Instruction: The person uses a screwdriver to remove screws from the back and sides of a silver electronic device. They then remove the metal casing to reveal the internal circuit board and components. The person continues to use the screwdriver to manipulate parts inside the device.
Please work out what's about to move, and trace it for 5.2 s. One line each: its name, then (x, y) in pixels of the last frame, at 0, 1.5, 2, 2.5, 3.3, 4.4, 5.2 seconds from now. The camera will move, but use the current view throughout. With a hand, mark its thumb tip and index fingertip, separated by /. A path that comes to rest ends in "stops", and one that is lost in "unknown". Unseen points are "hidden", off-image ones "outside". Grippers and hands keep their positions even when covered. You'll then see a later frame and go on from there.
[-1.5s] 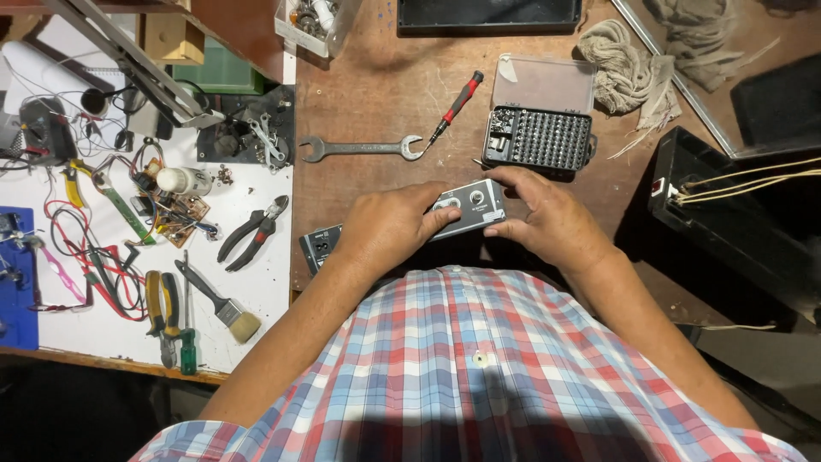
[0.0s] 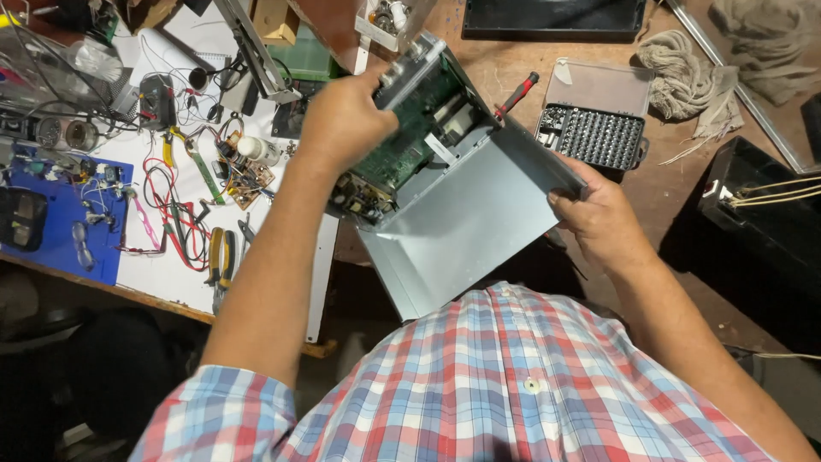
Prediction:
open electronic device with circuit boards: (404, 135) (440, 240) (440, 240) (440, 240) (437, 241) (442, 236) (442, 233)
silver metal casing cover: (472, 221) hidden hidden (453, 124) stops
left hand: (380, 128)/(396, 76) (418, 287)/(428, 301) (365, 295)/(382, 293) (346, 249)/(350, 238) (366, 255)/(364, 243) (380, 250)/(374, 230) (380, 255)/(370, 217)

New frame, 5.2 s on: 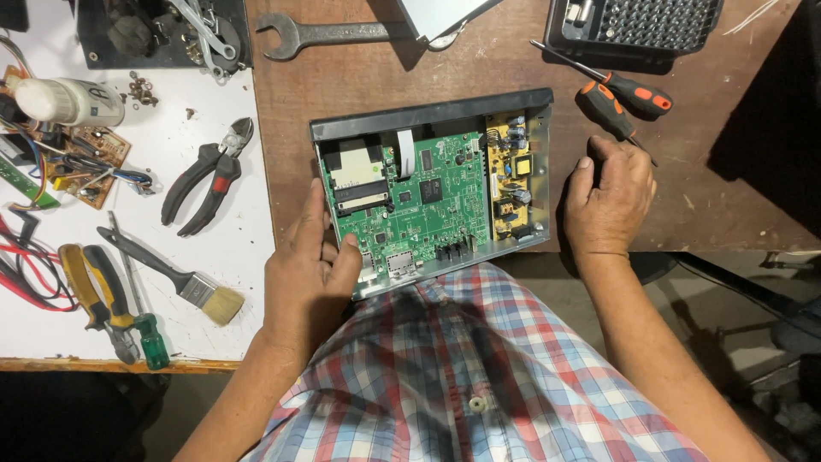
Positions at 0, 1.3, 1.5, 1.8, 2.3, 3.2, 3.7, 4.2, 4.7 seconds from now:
open electronic device with circuit boards: (435, 190) (432, 188) (429, 190) (429, 190) (427, 185) (438, 178) stops
left hand: (350, 241)/(317, 183) (344, 224)/(317, 187) (372, 223)/(366, 196) (424, 195)/(415, 166) (468, 246)/(440, 143) (449, 196)/(453, 144) (441, 197)/(453, 146) (437, 195)/(449, 145) (445, 199)/(451, 147)
right hand: (584, 161)/(594, 141) (588, 164)/(597, 142) (590, 165)/(598, 142) (587, 162)/(598, 143) (478, 153)/(482, 131) (490, 141)/(498, 140) (485, 142)/(493, 138) (495, 137)/(507, 133) (494, 149)/(506, 147)

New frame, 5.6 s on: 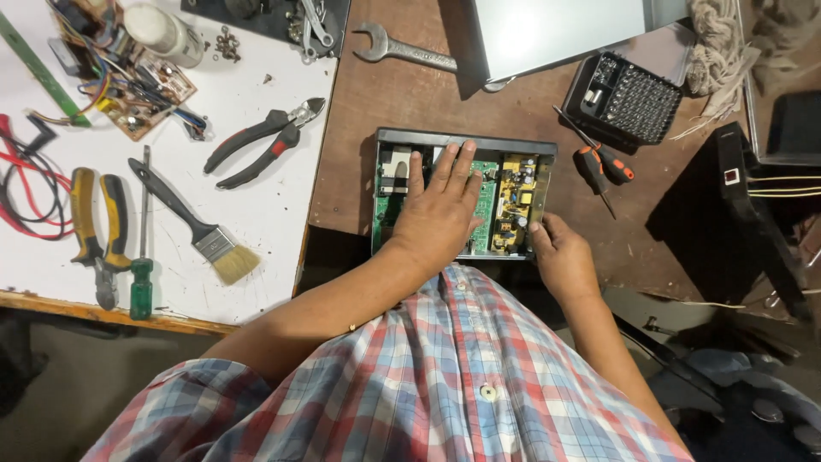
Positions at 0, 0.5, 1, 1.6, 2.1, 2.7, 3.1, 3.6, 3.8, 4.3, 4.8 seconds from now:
open electronic device with circuit boards: (462, 195) (463, 189) (481, 191) (488, 206) (481, 216) (454, 194) stops
left hand: (480, 219)/(478, 173) (489, 177)/(483, 167) (515, 189)/(499, 176) (457, 214)/(407, 190) (440, 226)/(378, 196) (357, 208)/(353, 204) (370, 257)/(352, 234) (368, 326)/(361, 315) (380, 346)/(381, 353) (351, 270)/(346, 259) (313, 210)/(302, 213)
right hand: (532, 224)/(534, 216) (535, 211)/(529, 202) (530, 206)/(519, 193) (525, 217)/(517, 220) (526, 241)/(518, 249) (526, 215)/(523, 209) (559, 258)/(550, 239) (559, 272)/(548, 255) (565, 277)/(550, 262) (576, 238)/(571, 226) (585, 233)/(579, 223)

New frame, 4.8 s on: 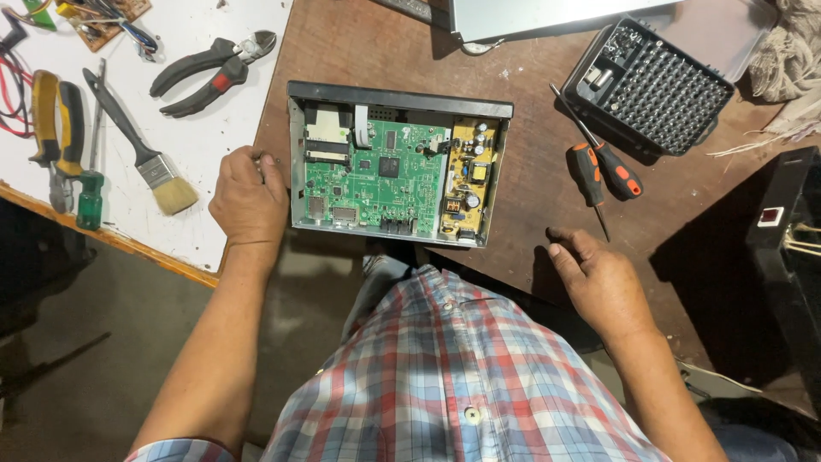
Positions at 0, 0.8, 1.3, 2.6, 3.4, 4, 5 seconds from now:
short black and orange screwdriver: (588, 181) (588, 182) (591, 186) (580, 246) (543, 253) (546, 246) (544, 237)
left hand: (264, 156)/(252, 157) (269, 140)/(258, 169) (269, 135)/(264, 167) (273, 136)/(264, 163) (274, 134)/(264, 159) (274, 133)/(264, 156) (285, 144)/(271, 162)
right hand: (553, 248)/(554, 235) (611, 183)/(615, 171) (588, 208)/(610, 205) (550, 248)/(592, 229) (517, 254)/(545, 241) (516, 248)/(544, 237) (504, 238)/(534, 232)

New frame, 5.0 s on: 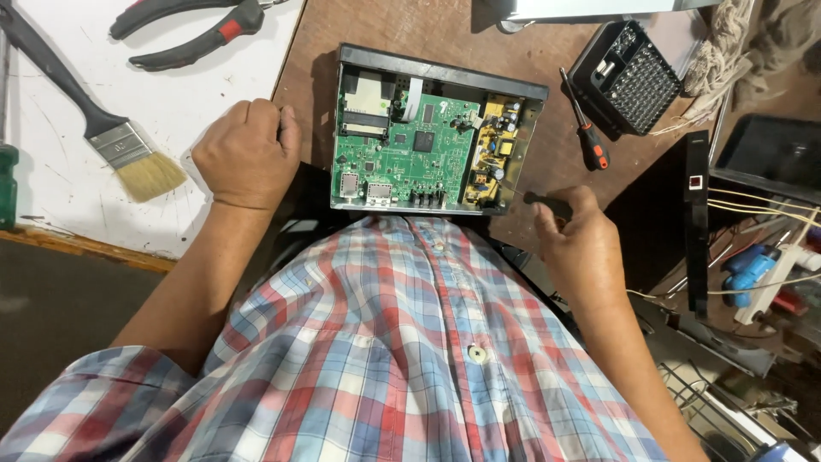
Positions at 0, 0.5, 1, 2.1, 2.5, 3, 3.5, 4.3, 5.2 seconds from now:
open electronic device with circuit boards: (435, 132) (435, 132) (433, 129) (427, 131) (430, 133) (433, 127) (391, 118) (393, 109) (401, 136)
short black and orange screwdriver: (552, 205) (545, 216) (536, 194) (529, 195) (526, 192) (523, 187) (520, 181) (517, 193) (518, 222)
left hand: (282, 111)/(270, 133) (287, 112)/(273, 134) (341, 145)/(333, 98) (344, 146)/(333, 105) (343, 146)/(331, 107) (411, 158)/(411, 137) (490, 190)/(511, 182) (471, 184)/(476, 173) (496, 204)/(493, 202)
right hand: (533, 210)/(550, 202) (532, 214)/(541, 201) (538, 195)/(532, 188) (565, 210)/(554, 219) (541, 215)/(557, 233) (541, 138)/(554, 131) (533, 174)/(544, 183) (515, 215)/(524, 213) (513, 216)/(536, 216)

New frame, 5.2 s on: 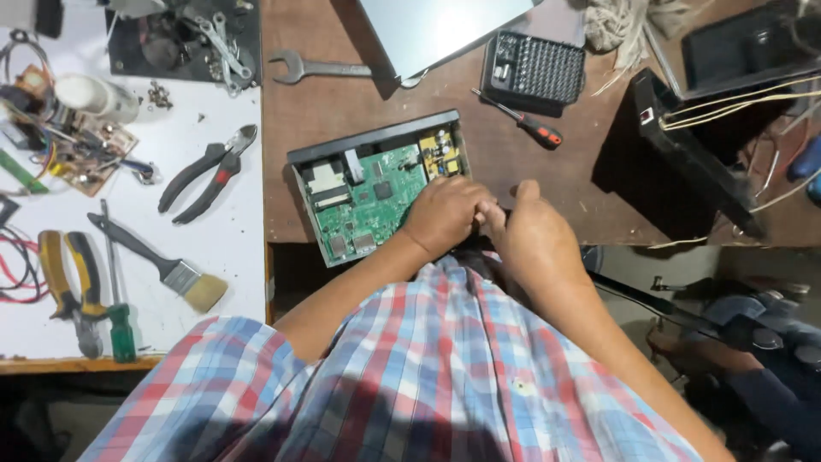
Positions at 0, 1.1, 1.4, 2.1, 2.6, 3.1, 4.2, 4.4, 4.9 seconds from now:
open electronic device with circuit boards: (380, 187) (381, 182) (380, 177) (400, 181) (400, 181) (400, 181) (391, 179) stops
silver metal casing cover: (443, 26) (443, 26) (443, 26) outside outside outside hidden hidden hidden
short black and orange screwdriver: (500, 214) (483, 199) (478, 194) (527, 169) stops
red and black precision screwdriver: hidden hidden hidden hidden (430, 32) (447, 25) (502, 200) (498, 198) (496, 204)
left hand: (485, 207)/(481, 207) (469, 198)/(476, 182) (481, 200)/(472, 191) (353, 39)/(345, 53) (310, 32)/(288, 46) (436, 60)/(422, 52) (442, 226)/(440, 223) stops
right hand: (488, 211)/(513, 202) (484, 213)/(473, 179) (474, 214)/(488, 197) (544, 179)/(534, 169) (558, 125)/(556, 114) (582, 133)/(575, 121) (507, 211)/(512, 201) (502, 209)/(508, 199) (501, 216)/(509, 208)

